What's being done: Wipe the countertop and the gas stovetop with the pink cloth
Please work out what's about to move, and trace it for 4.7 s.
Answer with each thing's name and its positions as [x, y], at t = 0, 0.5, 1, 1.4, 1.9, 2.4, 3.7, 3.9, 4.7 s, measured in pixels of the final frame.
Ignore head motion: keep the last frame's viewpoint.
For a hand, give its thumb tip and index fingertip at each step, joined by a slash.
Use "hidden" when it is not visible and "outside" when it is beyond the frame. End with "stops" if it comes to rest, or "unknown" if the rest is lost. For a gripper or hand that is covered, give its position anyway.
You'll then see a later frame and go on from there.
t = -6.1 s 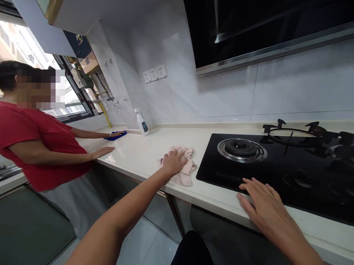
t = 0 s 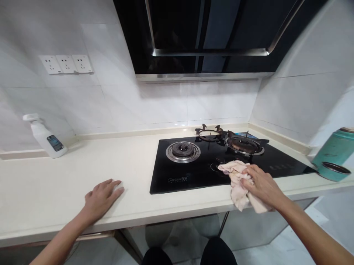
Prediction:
pink cloth: [244, 184] [274, 175] [248, 161] [217, 152] [209, 153] [165, 178] [285, 171] [286, 179] [132, 218]
right hand: [242, 181]/[241, 179] [266, 165]/[269, 163] [235, 153]/[236, 150] [207, 151]/[208, 148] [196, 154]/[199, 149] [157, 187]/[158, 177] [279, 162]/[287, 160] [283, 172]/[293, 172] [126, 233]/[132, 212]

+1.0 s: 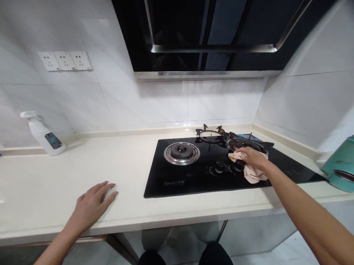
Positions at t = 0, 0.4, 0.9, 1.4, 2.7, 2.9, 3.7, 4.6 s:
pink cloth: [251, 164] [217, 154] [209, 155] [162, 180] [290, 177] [291, 185] [125, 222] [185, 185]
right hand: [236, 155]/[237, 152] [207, 152]/[208, 149] [195, 155]/[198, 150] [152, 190]/[154, 179] [284, 167]/[293, 165] [288, 179]/[299, 179] [116, 240]/[123, 217] [218, 196]/[216, 188]

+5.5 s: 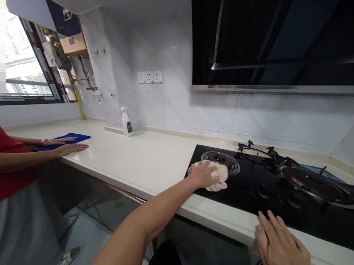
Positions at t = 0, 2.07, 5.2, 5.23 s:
pink cloth: [210, 175] [175, 188] [216, 146] [219, 147]
left hand: [221, 178]/[218, 168] [181, 188]/[182, 180] [224, 147]/[220, 144] [227, 148]/[223, 145]

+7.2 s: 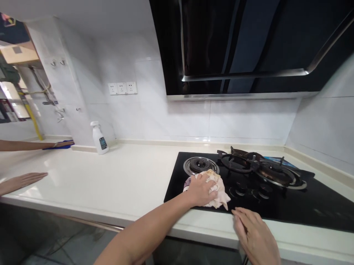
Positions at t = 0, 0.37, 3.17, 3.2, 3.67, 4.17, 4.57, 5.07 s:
pink cloth: [207, 189] [173, 193] [156, 200] [156, 199] [156, 199] [147, 207] [161, 214] [238, 224]
left hand: [218, 193]/[215, 184] [177, 198]/[180, 188] [163, 201]/[164, 191] [163, 201]/[164, 191] [162, 199]/[162, 183] [121, 186]/[123, 183] [125, 190]/[125, 186] [128, 189]/[127, 185]
right hand: [235, 219]/[233, 211] [236, 222]/[233, 212] [241, 236]/[236, 223] [241, 235]/[236, 223] [240, 239]/[236, 224] [146, 193]/[154, 178] [136, 235]/[136, 220] [230, 211]/[229, 199]

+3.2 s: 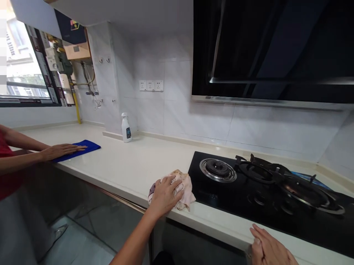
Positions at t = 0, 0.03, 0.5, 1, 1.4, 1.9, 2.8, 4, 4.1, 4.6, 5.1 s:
pink cloth: [174, 189] [174, 189] [174, 188] [167, 193] [179, 202] [257, 227] [200, 202] [203, 204] [203, 198] [204, 178] [199, 168]
left hand: [180, 192]/[182, 183] [180, 191]/[181, 183] [180, 189]/[180, 175] [143, 172]/[144, 169] [146, 176]/[145, 173] [148, 175]/[147, 172] [148, 173]/[146, 172] [146, 176]/[146, 172] [146, 176]/[146, 173] stops
right hand: [257, 241]/[252, 228] [257, 241]/[252, 228] [254, 244]/[251, 229] [168, 181]/[174, 169] [157, 215]/[156, 203] [249, 213]/[249, 202] [185, 204]/[186, 189] [192, 206]/[187, 193] [193, 199]/[188, 188] [192, 173]/[197, 168] [188, 165]/[192, 161]

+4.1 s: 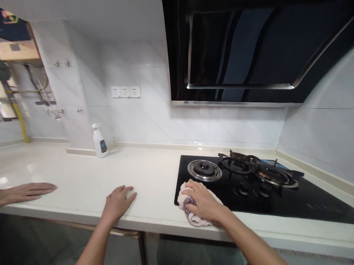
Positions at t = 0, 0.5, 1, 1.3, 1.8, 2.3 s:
pink cloth: [197, 203] [195, 182] [188, 172] [182, 166] [175, 162] [162, 199]
right hand: [188, 207]/[181, 196] [183, 179]/[186, 173] [177, 171]/[181, 167] [172, 166]/[174, 162] [165, 164]/[167, 159] [146, 208]/[146, 195]

